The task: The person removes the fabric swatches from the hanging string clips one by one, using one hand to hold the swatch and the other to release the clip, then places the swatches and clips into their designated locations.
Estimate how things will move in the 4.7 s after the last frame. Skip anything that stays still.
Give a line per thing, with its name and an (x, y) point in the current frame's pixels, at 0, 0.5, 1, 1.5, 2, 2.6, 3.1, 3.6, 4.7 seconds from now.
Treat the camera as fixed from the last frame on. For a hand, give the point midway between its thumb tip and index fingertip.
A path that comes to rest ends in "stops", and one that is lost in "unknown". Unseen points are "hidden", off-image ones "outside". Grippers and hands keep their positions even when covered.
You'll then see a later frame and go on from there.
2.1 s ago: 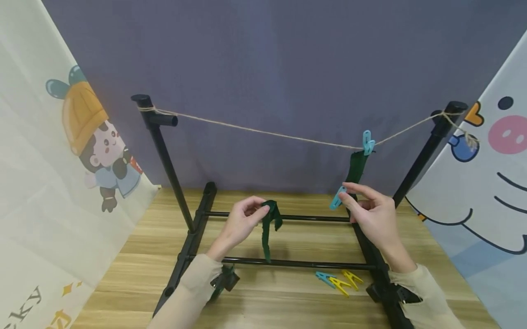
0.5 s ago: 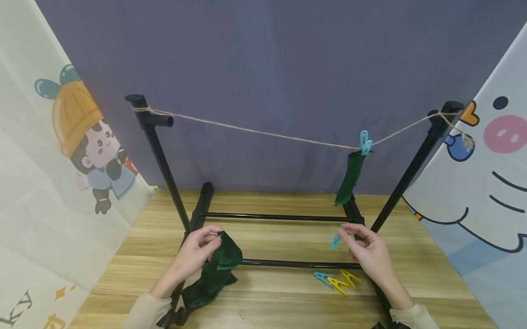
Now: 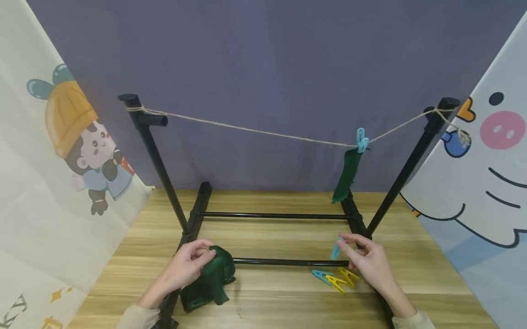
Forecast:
dark green fabric swatch: (217, 271) (211, 283) (213, 283) (212, 279) (209, 294) stops
blue clothespin: (337, 249) (336, 259) (331, 280) (328, 287) stops
left hand: (216, 254) (215, 276) (215, 274) (210, 268) (215, 268) (218, 257) (230, 255) (241, 253) (263, 234)
right hand: (343, 243) (340, 256) (340, 286) (338, 296) (339, 297) (337, 284) (337, 266) (337, 250) (336, 229)

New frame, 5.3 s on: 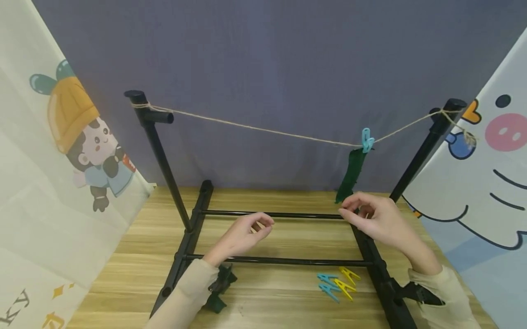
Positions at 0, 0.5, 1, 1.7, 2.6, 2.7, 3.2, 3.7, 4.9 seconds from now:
left hand: (275, 228) (286, 221) (295, 214) (308, 205) (332, 187) (335, 185) (349, 177) (356, 172) (354, 176)
right hand: (344, 213) (349, 201) (359, 185) (369, 163) (377, 133) (375, 131) (374, 132) (370, 132) (368, 132)

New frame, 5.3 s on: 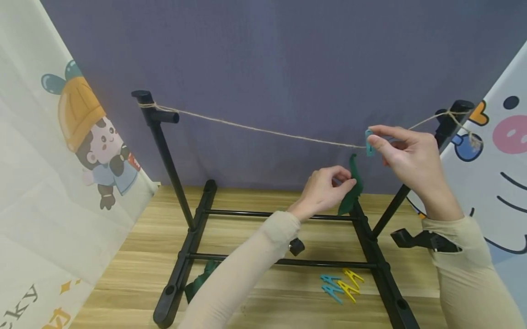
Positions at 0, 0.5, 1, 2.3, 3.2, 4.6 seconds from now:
dark green fabric swatch: (353, 187) (346, 196) (337, 199) (319, 202) (300, 207) (269, 222)
blue clothespin: (369, 143) (370, 136) (374, 130) (378, 129) (377, 153) (361, 201)
left hand: (358, 180) (351, 186) (342, 190) (323, 193) (302, 199) (270, 215)
right hand: (373, 132) (376, 126) (382, 118) (390, 118) (386, 147) (366, 195)

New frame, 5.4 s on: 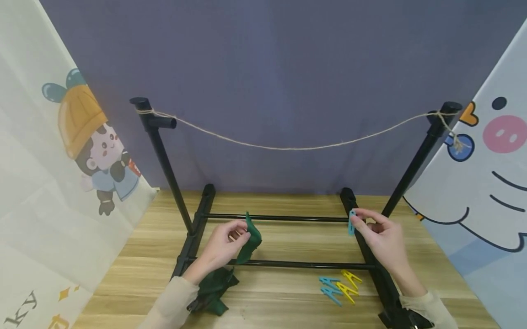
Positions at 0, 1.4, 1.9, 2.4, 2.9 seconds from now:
dark green fabric swatch: (250, 240) (230, 293) (230, 296) stops
blue clothespin: (352, 223) (341, 258) (333, 275) (329, 285) (326, 286)
left hand: (251, 235) (240, 284) stops
right hand: (357, 217) (347, 263) (343, 282) (329, 292) (324, 292)

